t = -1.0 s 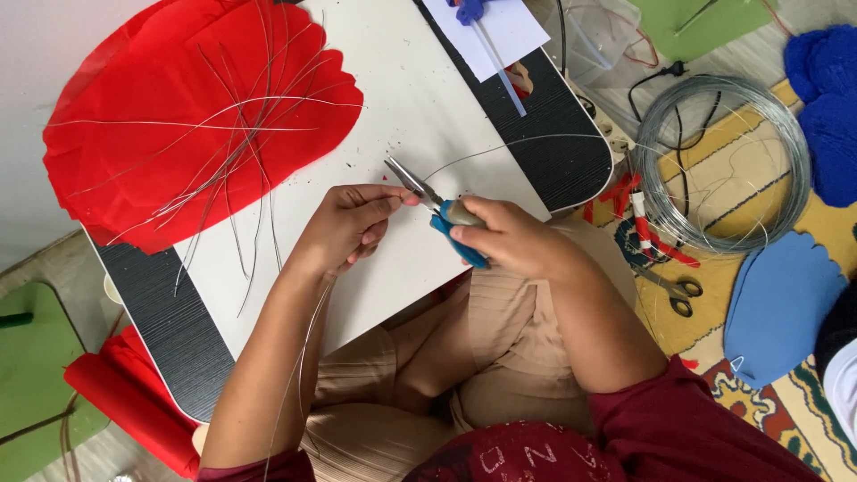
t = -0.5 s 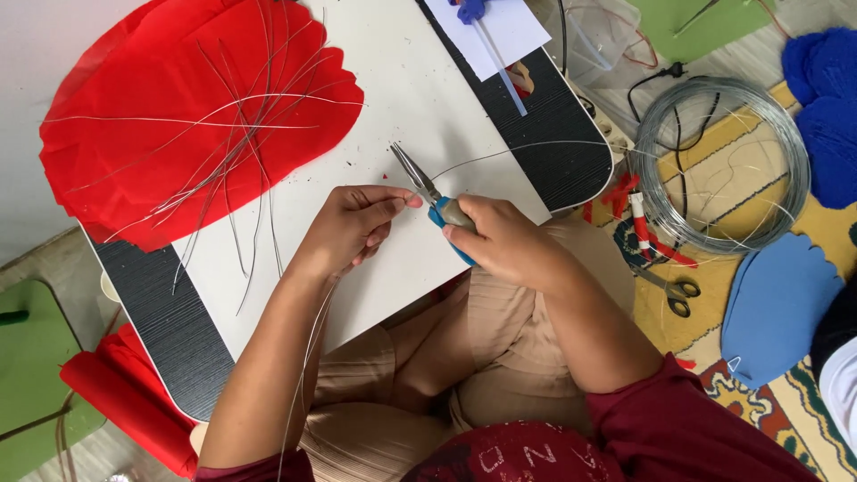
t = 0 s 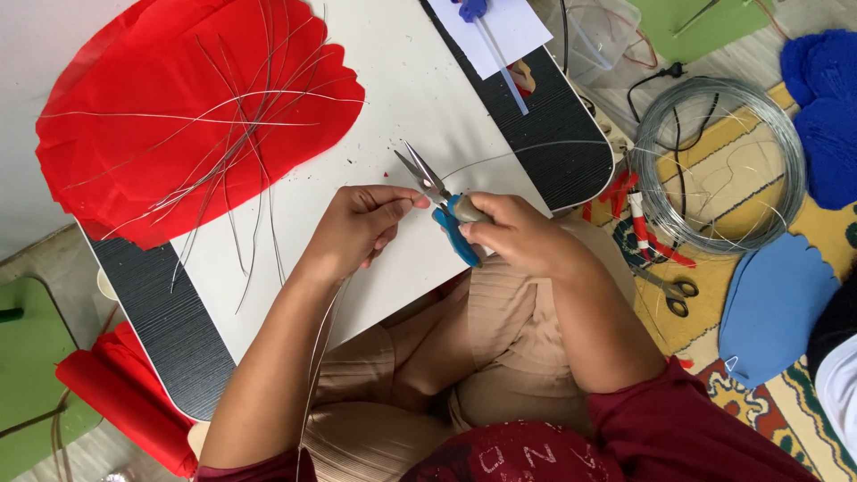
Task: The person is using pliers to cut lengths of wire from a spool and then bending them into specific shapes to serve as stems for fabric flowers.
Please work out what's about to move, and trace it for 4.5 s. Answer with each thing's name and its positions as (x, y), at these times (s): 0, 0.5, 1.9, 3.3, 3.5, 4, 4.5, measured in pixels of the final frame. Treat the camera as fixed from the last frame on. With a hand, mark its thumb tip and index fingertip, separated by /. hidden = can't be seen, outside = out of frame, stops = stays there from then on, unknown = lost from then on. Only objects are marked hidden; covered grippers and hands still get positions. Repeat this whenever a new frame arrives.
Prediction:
blue-handled needle-nose pliers: (443, 204) (446, 207) (445, 209) (361, 130) (363, 128) (390, 140) (396, 152)
bunch of thin wire lengths: (337, 285) (340, 290) (349, 291) (316, 239) (334, 240) (308, 252) (316, 214)
left hand: (402, 207)/(418, 202) (402, 208)/(421, 203) (404, 207)/(423, 201) (324, 141)/(341, 131) (327, 142)/(343, 131) (319, 136)/(338, 131) (299, 117)/(307, 116)
right hand: (466, 233)/(465, 242) (470, 240)/(479, 248) (468, 241)/(436, 216) (351, 158)/(372, 170) (359, 153)/(383, 139) (390, 160)/(412, 130) (399, 181)/(410, 135)

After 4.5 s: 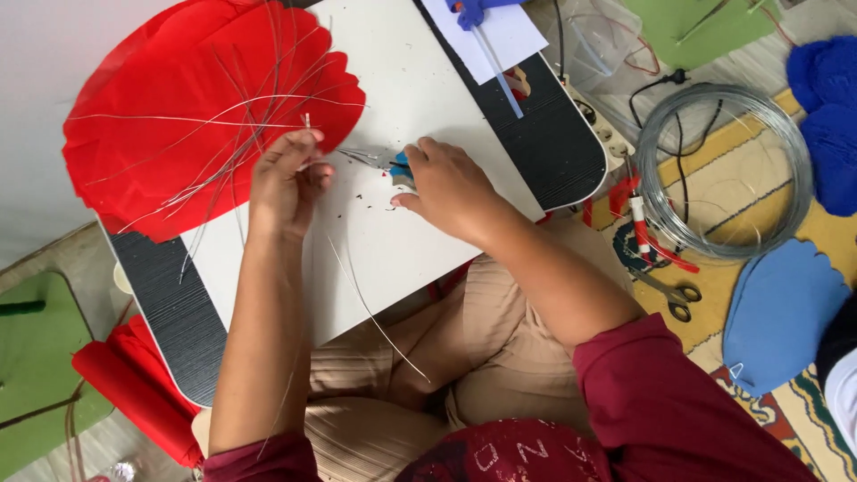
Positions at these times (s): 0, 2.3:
blue-handled needle-nose pliers: (396, 166) (412, 188)
bunch of thin wire lengths: (323, 225) (312, 250)
left hand: (307, 136)/(315, 135) (281, 147)/(287, 114)
right hand: (400, 194)/(411, 151) (792, 143)/(794, 137)

